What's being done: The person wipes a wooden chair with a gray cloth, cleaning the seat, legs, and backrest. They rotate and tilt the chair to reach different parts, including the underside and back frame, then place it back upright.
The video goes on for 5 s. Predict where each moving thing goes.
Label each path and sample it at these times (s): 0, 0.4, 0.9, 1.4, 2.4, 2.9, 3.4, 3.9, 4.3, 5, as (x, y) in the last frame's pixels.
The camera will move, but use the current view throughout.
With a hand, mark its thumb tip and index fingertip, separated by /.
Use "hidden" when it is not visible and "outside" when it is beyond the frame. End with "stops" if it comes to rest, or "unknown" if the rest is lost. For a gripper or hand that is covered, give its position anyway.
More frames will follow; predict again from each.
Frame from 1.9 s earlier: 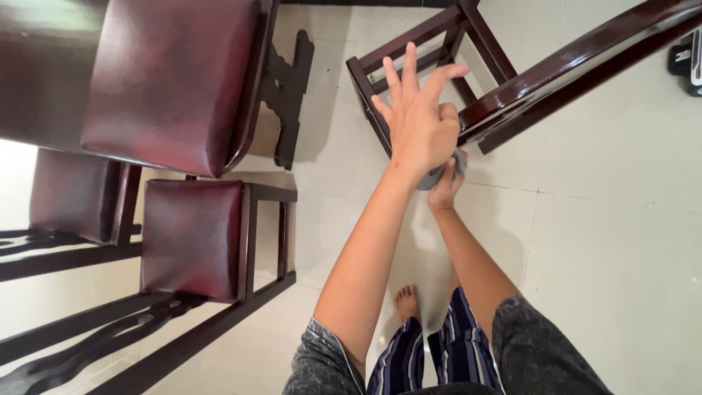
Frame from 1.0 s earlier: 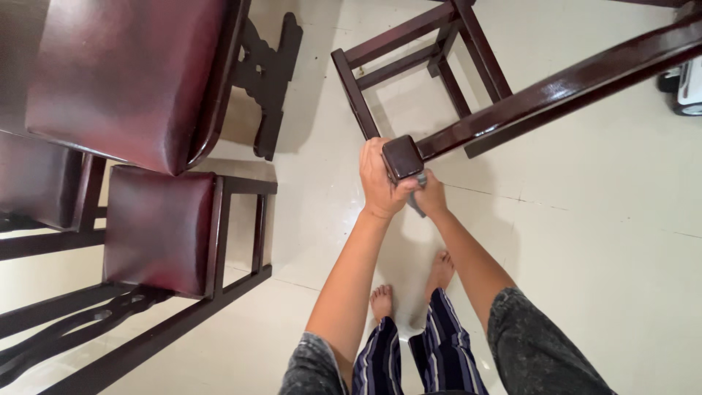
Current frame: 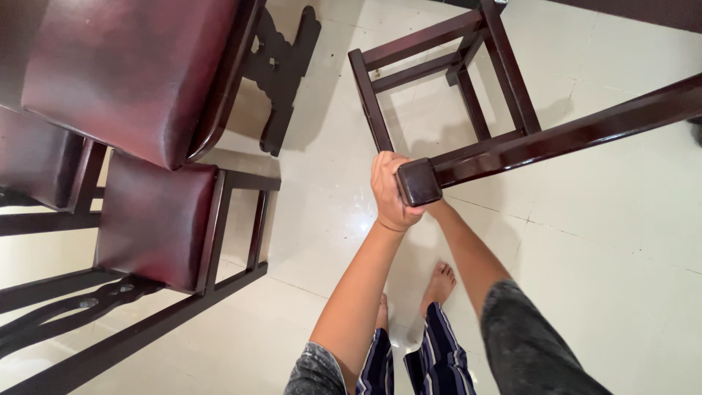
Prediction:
dark wooden chair without seat cushion: (494, 151) (499, 164) (516, 180) (530, 159) (600, 195) (600, 195) (600, 195) (582, 178) (587, 154) (606, 167)
gray cloth: (438, 213) (444, 215) (434, 203) (440, 201) (463, 223) (466, 220) (422, 258) (467, 151) (456, 168) (451, 163)
left hand: (423, 211)/(410, 163) (424, 214)/(416, 164) (445, 132)/(447, 98) (455, 124)/(430, 91) (450, 249)/(470, 229) (432, 228)/(440, 193) (381, 257)/(429, 225) (471, 185)/(465, 161) (449, 165)/(450, 155) (450, 164)/(454, 160)
right hand: (403, 178)/(405, 168) (455, 203)/(449, 188) (459, 175)/(446, 167) (461, 184)/(451, 175) (473, 267)/(475, 208) (474, 241)/(472, 197) (454, 229)/(454, 215) (683, 62)/(671, 93) outside/(673, 99) outside/(698, 111)

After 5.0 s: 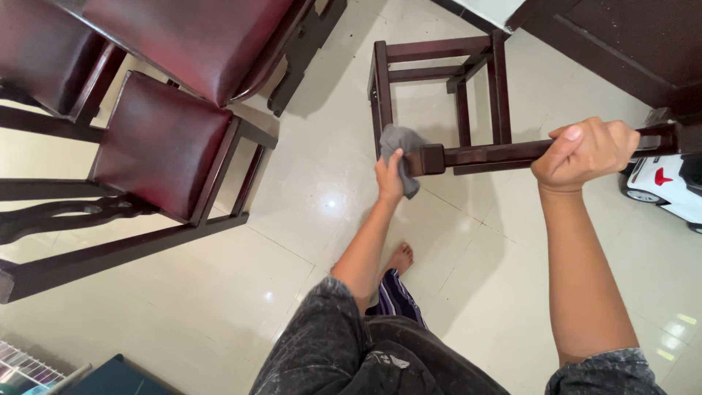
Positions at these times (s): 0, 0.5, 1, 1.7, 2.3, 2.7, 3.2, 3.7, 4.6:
dark wooden chair without seat cushion: (479, 156) (474, 163) (470, 155) (465, 141) (468, 140) (470, 139) stops
gray cloth: (399, 151) (396, 162) (398, 154) (382, 165) (371, 173) (378, 184) (381, 161) (391, 147) (386, 155)
left hand: (398, 151)/(403, 150) (394, 156)/(396, 156) (404, 170)/(404, 162) (382, 172)/(384, 167) (379, 180)/(381, 178) (377, 179)/(388, 169) (377, 164)/(375, 161) (392, 174)/(394, 165) (394, 167)/(387, 160)
right hand: (577, 127)/(554, 144) (580, 130)/(556, 146) (560, 125)/(561, 149) (564, 108)/(547, 131) (550, 108)/(542, 140) (548, 106)/(533, 133) (557, 103)/(544, 134) (561, 105)/(546, 137) (592, 99)/(565, 114)

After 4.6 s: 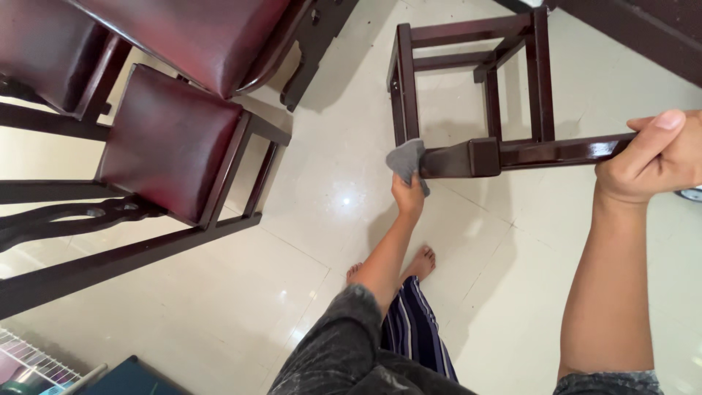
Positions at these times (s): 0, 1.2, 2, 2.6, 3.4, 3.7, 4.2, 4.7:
dark wooden chair without seat cushion: (516, 154) (514, 158) (513, 158) (540, 169) (524, 187) (508, 185) (504, 175) (529, 158)
gray cloth: (407, 161) (402, 175) (400, 158) (430, 157) (654, 224) (634, 160) (633, 98) (637, 213)
left hand: (415, 175)/(408, 167) (413, 176)/(409, 174) (410, 168)/(409, 161) (438, 171)/(442, 148) (626, 214)/(630, 183) (551, 99)/(539, 84) (514, 123)/(498, 131) (521, 117)/(500, 127)
right hand: (674, 119)/(632, 133) (668, 125)/(628, 142) (652, 124)/(615, 146) (644, 134)/(620, 165) (669, 263)/outside (611, 171)/(700, 134) (643, 95)/(664, 80) (687, 194)/(685, 179)

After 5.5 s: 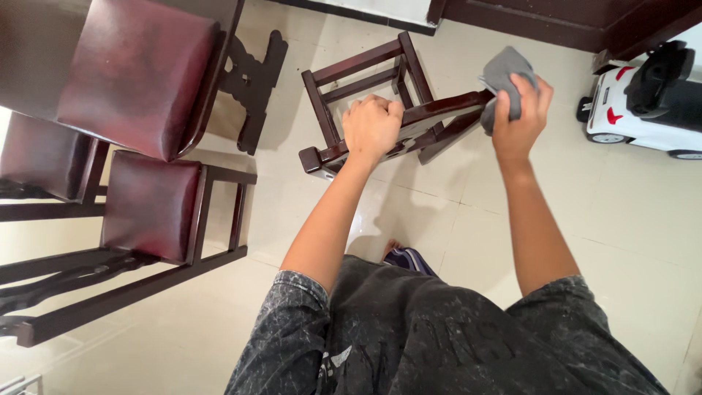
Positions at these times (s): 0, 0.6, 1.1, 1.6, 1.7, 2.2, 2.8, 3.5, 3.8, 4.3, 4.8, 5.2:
dark wooden chair without seat cushion: (404, 134) (405, 129) (403, 117) (405, 111) (405, 112) (393, 104) (389, 111) (417, 150) (390, 174) (354, 161) (350, 185) (359, 153)
gray cloth: (506, 82) (463, 125) (457, 140) (436, 147) (436, 147) (433, 137) (467, 174) (524, 102) (493, 167) (413, 209) (436, 142) (443, 153)
left hand: (393, 105)/(393, 114) (424, 126)/(403, 126) (422, 123)/(404, 118) (427, 118)/(398, 117) (427, 116)/(393, 115) (412, 117)/(402, 93) (410, 104)/(401, 97) (400, 112)/(394, 120) (360, 123)/(357, 127) (323, 90)/(294, 85) (326, 145)/(292, 106) (339, 122)/(323, 70)
right hand: (502, 92)/(515, 77) (450, 140)/(449, 131) (443, 149)/(442, 136) (427, 151)/(426, 140) (425, 153)/(424, 143) (422, 139)/(422, 132) (474, 174)/(461, 165) (534, 89)/(529, 75) (501, 153)/(488, 144) (411, 196)/(396, 186) (448, 122)/(429, 118) (457, 134)/(438, 126)

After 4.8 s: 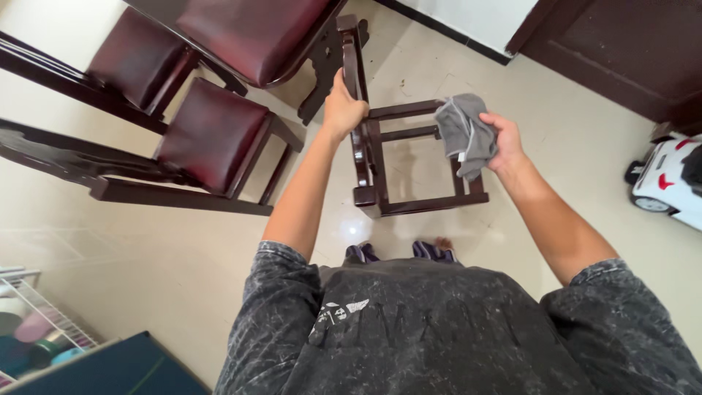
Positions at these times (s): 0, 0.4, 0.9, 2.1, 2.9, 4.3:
dark wooden chair without seat cushion: (375, 154) (392, 124) (406, 112) (429, 52) (458, 12) (440, 23)
gray cloth: (466, 134) (470, 148) (426, 114) (473, 27) (452, 24) (454, 33)
left hand: (364, 108)/(342, 65) (382, 88)/(380, 37) (408, 61)/(394, 46) (420, 24)/(397, 15) outside outside
right hand: (483, 115)/(466, 109) (488, 132)/(472, 122) (441, 111)/(447, 94) outside (463, 22)/(480, 18) outside

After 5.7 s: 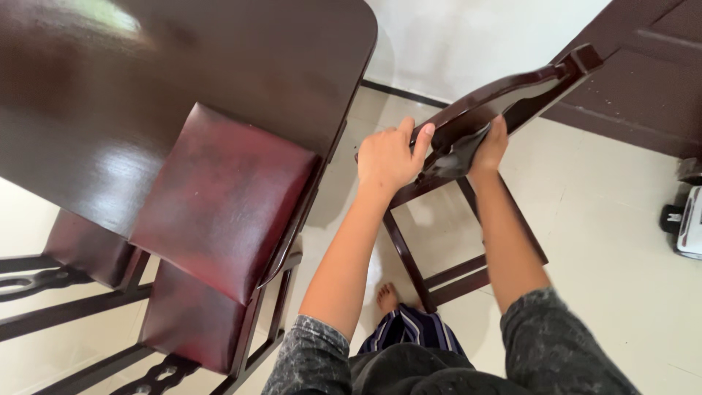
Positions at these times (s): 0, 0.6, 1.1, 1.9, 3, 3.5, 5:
dark wooden chair without seat cushion: (455, 167) (452, 162) (453, 156) (449, 158) (458, 157) (456, 161) (466, 153)
gray cloth: (458, 157) (453, 160) (451, 174) (471, 141) (458, 152) (458, 183) (446, 186)
right hand: (495, 114)/(481, 110) (481, 133)/(470, 132) (477, 148)/(468, 150) (447, 144)/(448, 149) (450, 147)/(450, 150) (467, 167)/(466, 164) (450, 157)/(447, 147)

